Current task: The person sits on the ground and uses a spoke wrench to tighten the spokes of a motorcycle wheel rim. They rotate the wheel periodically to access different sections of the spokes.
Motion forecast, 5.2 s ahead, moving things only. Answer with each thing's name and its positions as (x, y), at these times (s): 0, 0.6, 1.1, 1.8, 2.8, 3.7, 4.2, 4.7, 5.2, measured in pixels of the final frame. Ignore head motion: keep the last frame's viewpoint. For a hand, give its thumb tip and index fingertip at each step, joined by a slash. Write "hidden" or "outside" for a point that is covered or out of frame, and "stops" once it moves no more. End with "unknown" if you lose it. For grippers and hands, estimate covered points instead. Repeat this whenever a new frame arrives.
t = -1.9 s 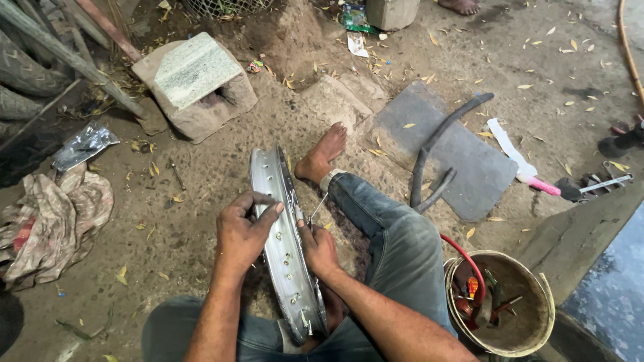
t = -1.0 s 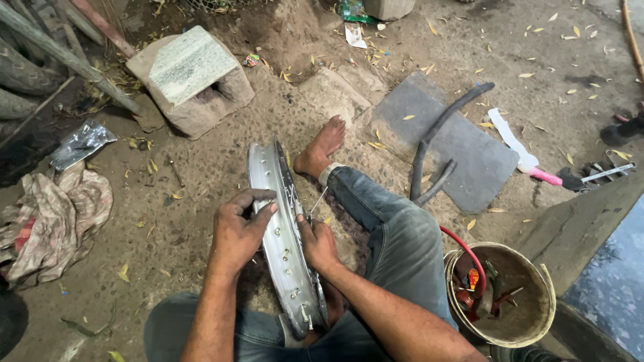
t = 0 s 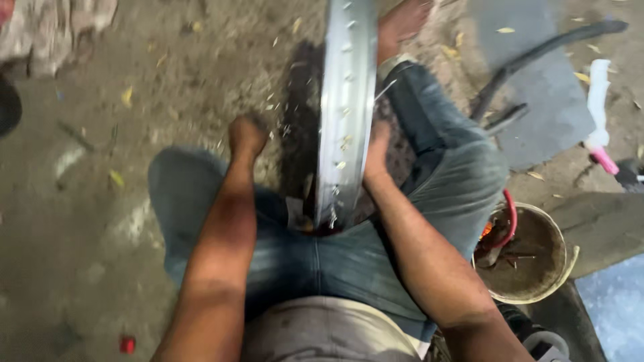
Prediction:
silver spoked motorcycle wheel rim: (345, 113) (346, 104) (330, 122) (336, 125) (327, 114) (329, 118) (335, 125) stops
left hand: (260, 126)/(258, 125) (265, 118)/(266, 112) (268, 114)/(266, 113) (362, 118)/(359, 91) (333, 97)/(335, 91) (326, 101)/(327, 89) (341, 98)/(319, 95) (339, 104)/(319, 100) (340, 103)/(315, 97)
right hand: (357, 130)/(363, 121) (352, 132)/(363, 123) (358, 104)/(352, 131) (352, 106)/(353, 133) (351, 105)/(344, 128) (346, 109)/(340, 137) (350, 109)/(341, 126) (352, 105)/(342, 119) (352, 104)/(342, 122)

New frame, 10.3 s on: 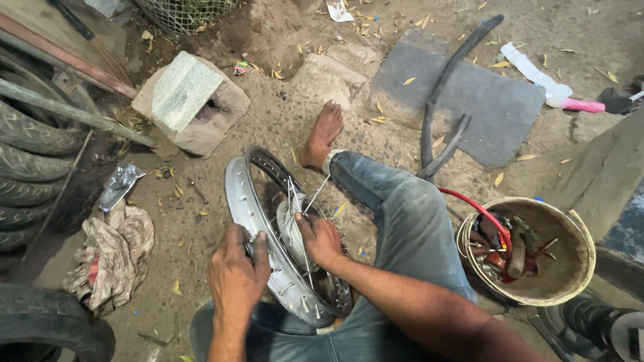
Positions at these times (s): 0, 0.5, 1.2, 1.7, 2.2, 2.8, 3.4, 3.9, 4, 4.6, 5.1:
left hand: (261, 236)/(247, 240) (262, 232)/(249, 240) (258, 240)/(261, 242) (282, 245)/(290, 244) (269, 242)/(271, 237) (285, 272)/(291, 266) (271, 261)/(279, 255) (275, 258)/(267, 244) (268, 261)/(241, 244) (272, 244)/(261, 244) (269, 250)/(262, 240)
right hand: (298, 216)/(306, 228) (299, 216)/(308, 230) (304, 214)/(313, 236) (298, 219)/(311, 236) (302, 213)/(311, 234) (300, 212)/(309, 221) (286, 227)/(294, 229) (294, 222)/(303, 234) (296, 222)/(302, 234) (299, 225)/(307, 242) (296, 224)/(306, 242)

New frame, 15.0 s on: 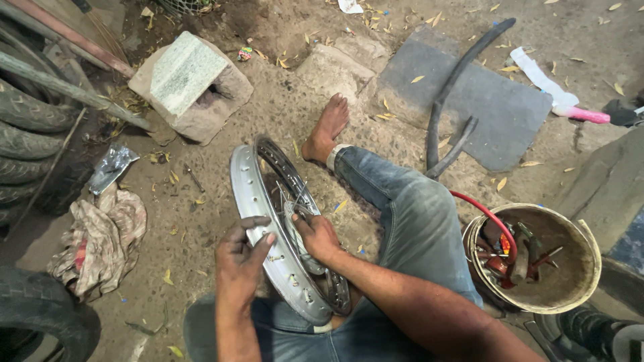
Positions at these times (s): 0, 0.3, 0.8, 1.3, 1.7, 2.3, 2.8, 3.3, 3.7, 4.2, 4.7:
silver spoked motorcycle wheel rim: (289, 230) (288, 229) (283, 228) (316, 217) (307, 220) (272, 232) (287, 246) stops
left hand: (273, 239)/(268, 228) (273, 238)/(267, 227) (255, 228)/(248, 226) (256, 249)/(252, 241) (256, 247)/(254, 245) (272, 271)/(275, 257) (260, 242)/(231, 217) (271, 239)/(267, 229) (272, 235)/(264, 234) (269, 243)/(263, 236) (272, 243)/(260, 226)
right hand: (295, 217)/(300, 223) (295, 216)/(300, 224) (291, 215)/(300, 226) (338, 216)/(322, 222) (317, 225)/(315, 225) (298, 214)/(301, 224) (290, 221)/(301, 231) (294, 224)/(300, 236) (296, 228)/(301, 237) (296, 229)/(298, 234) (295, 230)/(300, 239)

